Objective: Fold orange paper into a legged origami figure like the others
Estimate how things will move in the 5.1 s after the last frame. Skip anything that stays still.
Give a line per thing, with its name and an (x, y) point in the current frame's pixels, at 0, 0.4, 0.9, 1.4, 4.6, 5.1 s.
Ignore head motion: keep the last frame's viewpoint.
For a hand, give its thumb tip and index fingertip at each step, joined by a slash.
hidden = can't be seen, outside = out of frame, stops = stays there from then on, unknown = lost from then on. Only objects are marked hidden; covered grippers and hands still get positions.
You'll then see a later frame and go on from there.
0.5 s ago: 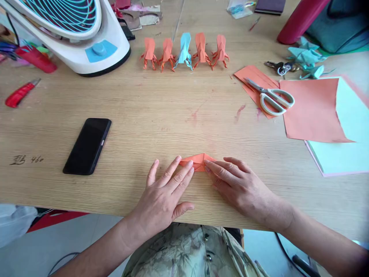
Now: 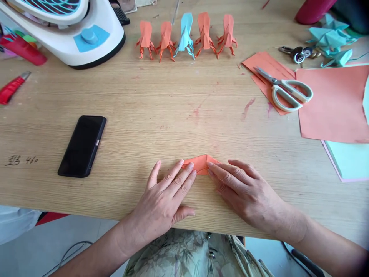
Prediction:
right hand: (223, 190)/(213, 185) (223, 190)/(213, 184) (223, 190)/(213, 183) (222, 191)/(213, 183) (222, 188)/(207, 177) (222, 188)/(206, 176)

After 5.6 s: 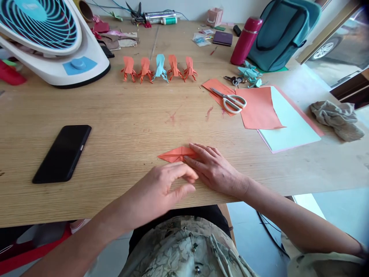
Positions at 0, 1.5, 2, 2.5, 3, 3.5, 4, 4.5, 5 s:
right hand: (195, 171)/(185, 159) (198, 168)/(181, 165) (190, 158)/(179, 156) (185, 159)/(176, 153) (192, 162)/(182, 156) (187, 165)/(181, 162) (185, 162)/(184, 164) (187, 166)/(181, 166) (189, 166)/(184, 170)

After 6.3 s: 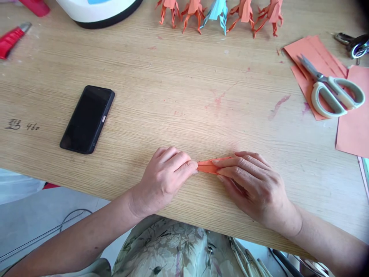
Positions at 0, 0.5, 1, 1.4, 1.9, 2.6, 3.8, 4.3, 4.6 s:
left hand: (195, 168)/(194, 170) (196, 168)/(194, 171) (186, 168)/(189, 171) (191, 165)/(191, 171) (191, 164)/(191, 169) (187, 164)/(189, 172) (185, 165)/(189, 168) (195, 165)/(197, 165) (188, 165)/(195, 164)
right hand: (223, 175)/(219, 177) (221, 176)/(217, 177) (221, 175)/(218, 179) (222, 175)/(218, 178) (220, 170)/(219, 176) (220, 167)/(223, 175) (218, 166)/(216, 169) (218, 166)/(216, 169) (218, 166)/(218, 171)

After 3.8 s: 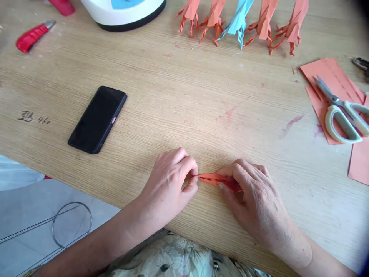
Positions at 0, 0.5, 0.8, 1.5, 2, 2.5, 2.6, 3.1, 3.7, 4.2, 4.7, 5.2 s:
left hand: (190, 176)/(194, 180) (200, 176)/(202, 177) (193, 175)/(200, 176) (195, 210)/(204, 179) (198, 215)/(203, 176) (212, 235)/(214, 180) (213, 234)/(215, 180) (214, 228)/(214, 180) (212, 230)/(218, 182) (213, 229)/(215, 180) (213, 227)/(218, 183) (220, 237)/(221, 182)
right hand: (224, 181)/(221, 183) (224, 181)/(221, 184) (224, 181)/(223, 186) (224, 181)/(220, 181) (224, 181)/(220, 182) (225, 182)/(220, 183) (226, 182)/(220, 182) (231, 186)/(230, 190) (232, 184)/(233, 193) (233, 182)/(233, 190) (232, 180)/(232, 187) (231, 177)/(229, 178)

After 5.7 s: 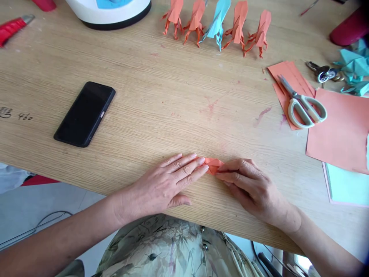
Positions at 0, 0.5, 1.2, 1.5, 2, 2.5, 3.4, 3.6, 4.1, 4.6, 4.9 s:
partly folded orange origami paper: (212, 165) (210, 166) (210, 166) (210, 167) (210, 165) (210, 166) (211, 171) (206, 175) (205, 175) (203, 169) (204, 168)
left hand: (196, 202)/(207, 168) (194, 204)/(207, 168) (195, 201)/(205, 169) (195, 201)/(205, 169) (195, 199)/(205, 168) (195, 196)/(205, 168) (193, 184)/(210, 172) (190, 186)/(209, 174) (187, 186)/(203, 175) (187, 181)/(203, 169) (186, 181)/(204, 171)
right hand: (229, 181)/(216, 177) (228, 184)/(210, 173) (228, 186)/(207, 179) (228, 185)/(209, 179) (228, 184)/(208, 176) (227, 186)/(210, 177) (225, 181)/(215, 170) (220, 189)/(209, 180) (220, 190)/(206, 176) (223, 184)/(204, 173) (223, 184)/(205, 173)

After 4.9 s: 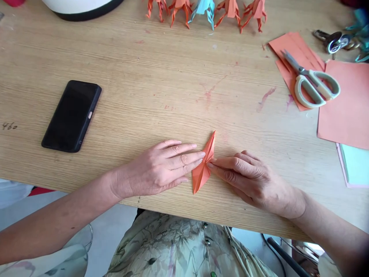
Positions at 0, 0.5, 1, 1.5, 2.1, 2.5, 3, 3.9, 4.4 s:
left hand: (187, 178)/(206, 165) (189, 171)/(205, 169) (188, 172)/(204, 167) (190, 172)/(205, 168) (206, 161)/(214, 146) (215, 158)/(229, 125) (212, 155)/(224, 123) (208, 136)/(217, 110) (205, 131)/(204, 129)

